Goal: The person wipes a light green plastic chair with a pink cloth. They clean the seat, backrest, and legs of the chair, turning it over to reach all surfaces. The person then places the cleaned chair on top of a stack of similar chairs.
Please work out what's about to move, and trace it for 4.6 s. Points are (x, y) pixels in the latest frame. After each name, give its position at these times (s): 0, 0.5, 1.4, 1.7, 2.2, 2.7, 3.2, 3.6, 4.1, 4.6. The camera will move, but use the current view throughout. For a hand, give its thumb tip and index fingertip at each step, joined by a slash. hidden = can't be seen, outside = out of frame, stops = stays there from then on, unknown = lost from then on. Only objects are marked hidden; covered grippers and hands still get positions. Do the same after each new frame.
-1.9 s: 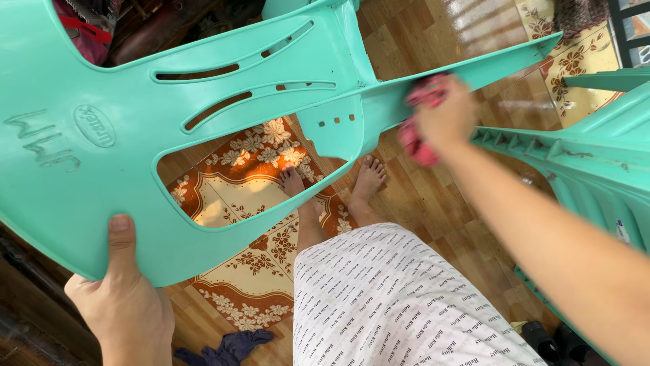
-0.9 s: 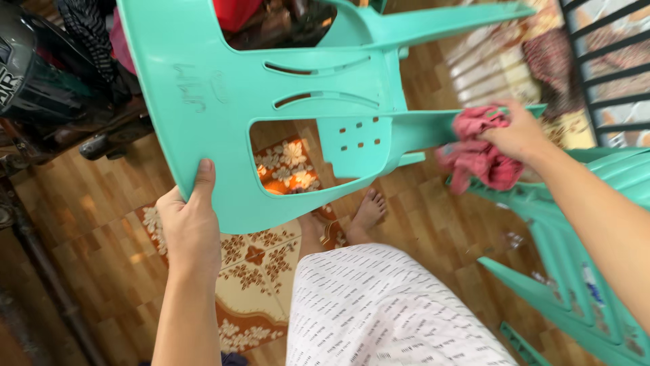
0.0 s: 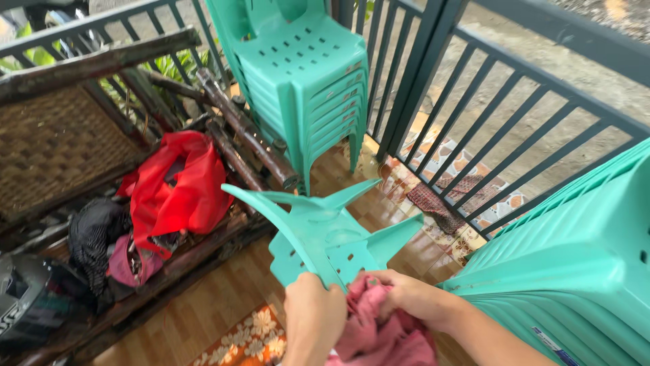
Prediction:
light green plastic chair: (325, 239) (342, 244) (344, 241) (333, 250) (321, 259) (342, 242) (348, 244) (345, 245) (346, 228) (369, 214)
pink cloth: (378, 327) (437, 297) (454, 246) (422, 280) (386, 321) (298, 286) (305, 313) (320, 306) (436, 323) (424, 326)
left hand: (330, 285)/(323, 294) (316, 233)/(303, 174) (325, 169)/(296, 178) (291, 172)/(270, 184) (271, 178)/(247, 191) (308, 178)/(286, 180) (311, 262)/(314, 259) (305, 269)/(303, 260) (313, 210)/(297, 206) (365, 174)/(322, 196)
right hand: (376, 315)/(354, 299) (442, 274)/(422, 269) (473, 228)/(455, 210) (428, 262)/(416, 249) (389, 299)/(377, 292) (305, 268)/(287, 264) (308, 300)/(298, 292) (323, 307)/(308, 285) (450, 308)/(434, 292) (446, 311)/(433, 305)

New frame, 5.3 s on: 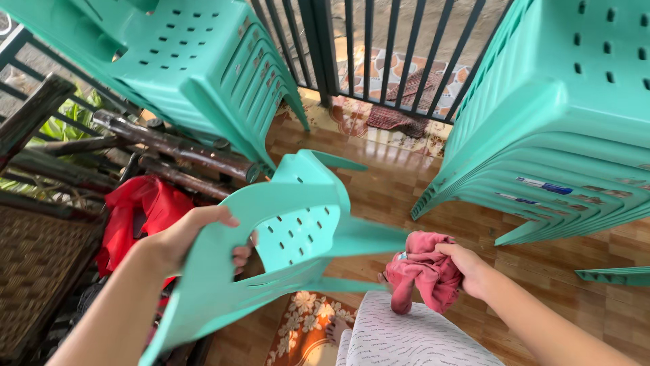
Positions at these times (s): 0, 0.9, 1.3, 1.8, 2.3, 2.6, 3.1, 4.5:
light green plastic chair: (284, 239) (270, 247) (275, 259) (271, 260) (283, 259) (290, 253) (291, 249) (286, 254)
pink cloth: (425, 270) (401, 247) (397, 233) (372, 252) (372, 249) (370, 249) (401, 231) (355, 254)
left hand: (236, 220)/(249, 242) (185, 236)/(180, 232) (203, 268)/(201, 265) (209, 265)/(188, 283) (207, 260)/(184, 263) (316, 273)/(311, 258) (324, 283)/(325, 283) (321, 286)/(325, 289)
right hand: (435, 250)/(428, 250) (409, 228)/(408, 227) (386, 224)/(397, 220) (366, 249)/(372, 233) (361, 243)/(360, 214) (352, 241)/(360, 223) (392, 224)/(400, 209) (343, 250)/(350, 243)

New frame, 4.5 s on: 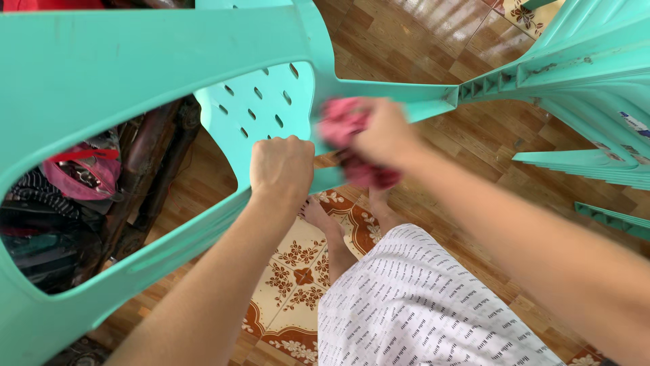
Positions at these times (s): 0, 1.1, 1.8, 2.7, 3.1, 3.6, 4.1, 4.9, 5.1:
light green plastic chair: (254, 107) (254, 118) (251, 119) (253, 130) (251, 135) (218, 135) (221, 134) (228, 131) (226, 131)
pink cloth: (353, 140) (445, 122) (444, 137) (414, 159) (457, 151) (461, 167) (426, 146) (447, 151) (365, 154)
left hand: (293, 165)/(297, 170) (292, 177)/(291, 179) (265, 173)/(267, 178) (265, 183)/(265, 187) (271, 187)/(272, 191) (240, 183)/(239, 190) stops
right hand: (338, 130)/(351, 122) (433, 106)/(450, 102) (431, 118)/(446, 119) (411, 142)/(420, 137) (450, 134)/(476, 136) (462, 151)/(474, 139) (419, 130)/(434, 122) (439, 138)/(451, 122) (366, 153)/(367, 128)

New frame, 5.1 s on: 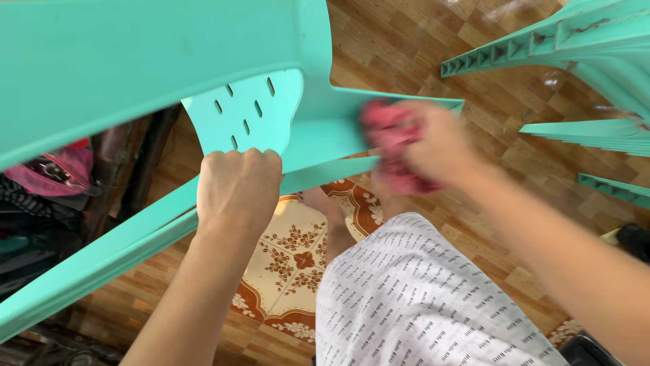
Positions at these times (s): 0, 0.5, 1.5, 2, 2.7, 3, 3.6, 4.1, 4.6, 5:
light green plastic chair: (244, 117) (234, 119) (221, 101) (229, 174) (294, 267) (291, 284) (303, 260) (313, 255) (309, 248) (310, 226)
pink cloth: (396, 144) (432, 149) (342, 129) (381, 140) (301, 181) (308, 237) (338, 242) (352, 279) (362, 281) (359, 266)
left hand: (265, 177)/(259, 186) (259, 178)/(257, 187) (292, 137)/(269, 104) (151, 157)/(177, 136) (278, 328)/(287, 300) (294, 365)/(302, 345) (280, 325)/(296, 312) (284, 230)/(262, 211) (339, 195)/(323, 185) (344, 185)/(309, 193)
right hand: (398, 143)/(399, 115) (432, 137)/(438, 120) (325, 119)/(335, 95) (366, 118)/(357, 90) (263, 153)/(265, 154) (274, 219)/(281, 212) (312, 232)/(310, 220) (323, 279)/(323, 264) (336, 286)/(330, 243) (333, 273)/(331, 235)

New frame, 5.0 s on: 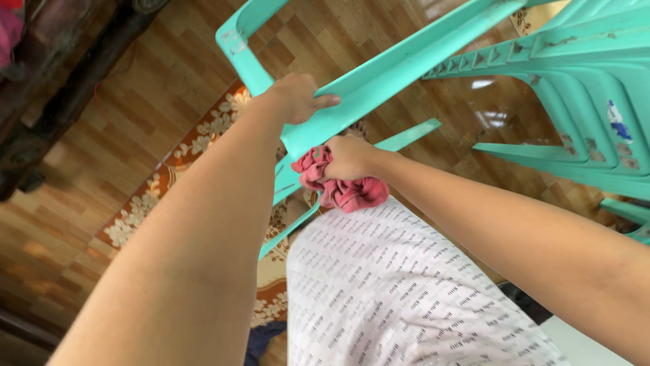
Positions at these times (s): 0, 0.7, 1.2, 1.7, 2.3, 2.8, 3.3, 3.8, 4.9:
light green plastic chair: (300, 137) (293, 149) (302, 135) (280, 151) (269, 155) (273, 162) (278, 161) (274, 158) (278, 175)
pink cloth: (338, 181) (401, 83) (332, 128) (313, 132) (314, 125) (330, 121) (336, 120) (484, 21) (397, 134)
left hand: (341, 102)/(303, 111) (330, 81)/(300, 119) (293, 34)/(307, 74) (257, 83)/(267, 105) (232, 73)/(271, 94) (259, 95)/(276, 113) (265, 97)/(276, 113) (257, 93)/(270, 114) (299, 133)/(284, 135)
right hand: (314, 179)/(316, 152) (417, 53)/(437, 37) (281, 135)/(276, 105) (291, 142)/(288, 132) (305, 152)/(289, 135) (347, 118)/(327, 104) (338, 124)/(328, 119) (449, 47)/(444, 36) (370, 131)/(346, 70)

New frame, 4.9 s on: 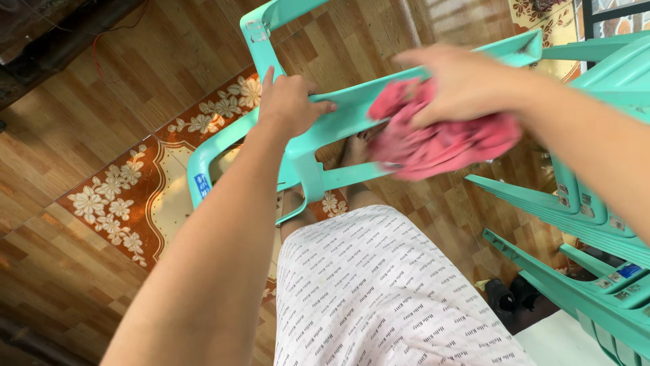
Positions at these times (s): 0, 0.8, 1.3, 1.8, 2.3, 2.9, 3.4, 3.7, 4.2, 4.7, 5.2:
light green plastic chair: (300, 147) (317, 140) (313, 133) (303, 111) (294, 105) (307, 109) (300, 105) stops
pink cloth: (442, 132) (412, 216) (492, 223) outside (374, 9) (248, 43) (535, 9) outside (464, 17) outside (329, 13)
left hand: (333, 108)/(314, 106) (374, 189)/(372, 145) (320, 98)/(278, 74) (325, 109)/(289, 83) (321, 121)/(293, 103) (327, 122)/(303, 105) (325, 126)/(299, 106) (328, 125)/(302, 107) (323, 125)/(296, 105) stops
right hand: (416, 123)/(404, 52) (414, 209)/(417, 186) (486, 210)/(462, 176) (424, 60)/(435, 34) (372, 26)/(385, 17) (281, 64)/(280, 48) (520, 24)/outside outside (496, 37)/(477, 32) (502, 24)/(482, 19) (332, 37)/(320, 26)

